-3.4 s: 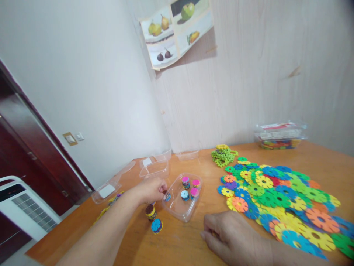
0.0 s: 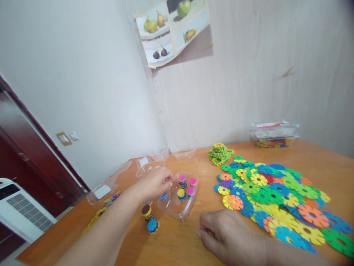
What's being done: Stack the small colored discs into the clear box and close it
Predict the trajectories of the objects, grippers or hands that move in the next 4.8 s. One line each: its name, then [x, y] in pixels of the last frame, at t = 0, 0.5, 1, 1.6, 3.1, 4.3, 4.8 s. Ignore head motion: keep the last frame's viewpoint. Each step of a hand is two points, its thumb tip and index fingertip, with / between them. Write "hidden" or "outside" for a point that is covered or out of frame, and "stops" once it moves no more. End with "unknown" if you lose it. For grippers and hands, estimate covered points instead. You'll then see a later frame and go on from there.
small dark blue disc: [164, 196] [163, 194] [162, 192] [178, 189] [181, 193] hidden hidden
small black disc: hidden hidden hidden hidden [161, 189] [181, 192] [181, 192]
left hand: [170, 184]/[171, 184] [161, 200]/[164, 195] [161, 197]/[162, 195] [178, 193]/[179, 190] [159, 193]/[161, 190] [159, 182]/[163, 181] [162, 199]/[162, 197]

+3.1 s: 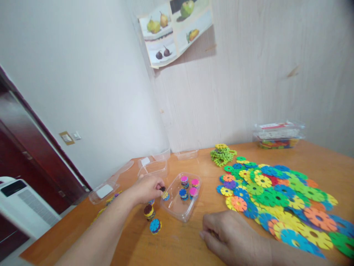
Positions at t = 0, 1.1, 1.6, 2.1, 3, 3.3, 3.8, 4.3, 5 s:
small black disc: [163, 189] [183, 192] [183, 192] [183, 192] hidden hidden hidden hidden hidden
small yellow disc: [165, 195] [165, 195] [165, 194] [165, 179] [182, 191] stops
small dark blue disc: hidden hidden hidden [166, 195] [166, 195] [166, 195] [166, 195] [166, 195] [176, 185]
left hand: [161, 193]/[163, 190] [161, 182]/[165, 181] [164, 199]/[164, 197] [165, 184]/[167, 179] [178, 196]/[180, 194] [181, 196]/[180, 194] [159, 185]/[163, 183] [164, 199]/[166, 196] [175, 191]/[177, 185]

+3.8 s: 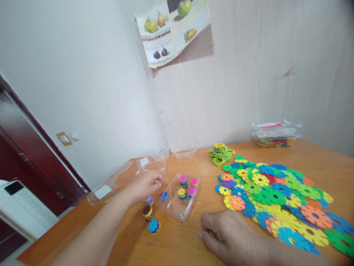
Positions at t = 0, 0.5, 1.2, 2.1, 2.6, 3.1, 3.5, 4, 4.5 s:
small dark blue disc: [164, 195] [164, 195] [174, 185] [181, 192] [181, 192] [181, 192] hidden hidden hidden
small light blue disc: hidden hidden [164, 197] [164, 197] [164, 195] [173, 192] [180, 190] stops
left hand: [158, 185]/[162, 184] [162, 200]/[164, 196] [173, 191]/[176, 185] [157, 193]/[160, 189] [163, 201]/[162, 198] unknown

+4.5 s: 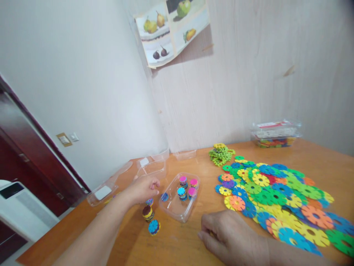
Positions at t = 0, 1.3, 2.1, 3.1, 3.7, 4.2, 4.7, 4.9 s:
small dark blue disc: [164, 197] [180, 189] [181, 191] [181, 191] hidden hidden hidden hidden
small dark brown disc: hidden hidden [164, 195] [177, 187] [181, 190] stops
small light blue disc: hidden hidden hidden hidden [164, 196] [165, 196] [163, 178] [175, 185]
left hand: [157, 192]/[159, 189] [180, 195]/[180, 191] [162, 201]/[163, 197] [177, 193]/[179, 190] [158, 189]/[162, 187] [164, 203]/[165, 199] [163, 183]/[164, 178] [174, 191]/[176, 186]

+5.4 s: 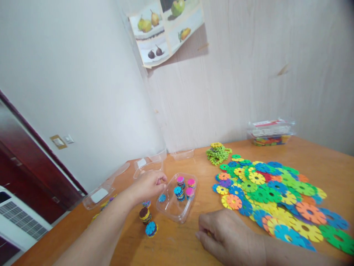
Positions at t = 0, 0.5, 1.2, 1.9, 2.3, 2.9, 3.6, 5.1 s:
small light blue disc: [162, 198] [163, 198] [159, 182] [178, 191] [178, 191] [178, 191] hidden hidden
small dark blue disc: hidden hidden [161, 199] [161, 199] [162, 198] [161, 182] [176, 190] hidden
small light blue disc: hidden hidden hidden hidden hidden [161, 199] [161, 199] [176, 191]
left hand: [164, 187]/[166, 185] [160, 205]/[158, 199] [158, 189]/[158, 183] [163, 187]/[166, 184] [159, 205]/[159, 198] [158, 188]/[160, 183] [158, 189]/[161, 187] [172, 196]/[173, 190]

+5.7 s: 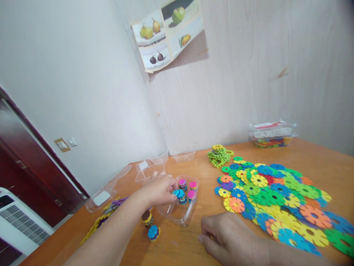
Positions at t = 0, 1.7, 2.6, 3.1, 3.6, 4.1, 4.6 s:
left hand: [174, 198]/[175, 194] [175, 199]/[183, 191] [178, 198]/[183, 196] [179, 198]/[185, 195] [138, 180]/[138, 185] [135, 193]/[135, 203] [141, 193]/[141, 200]
right hand: [207, 239]/[213, 247] [206, 239]/[212, 245] [207, 238]/[212, 245] [207, 239]/[212, 246] [207, 236]/[212, 246] [197, 232]/[189, 212] [184, 215]/[185, 212]

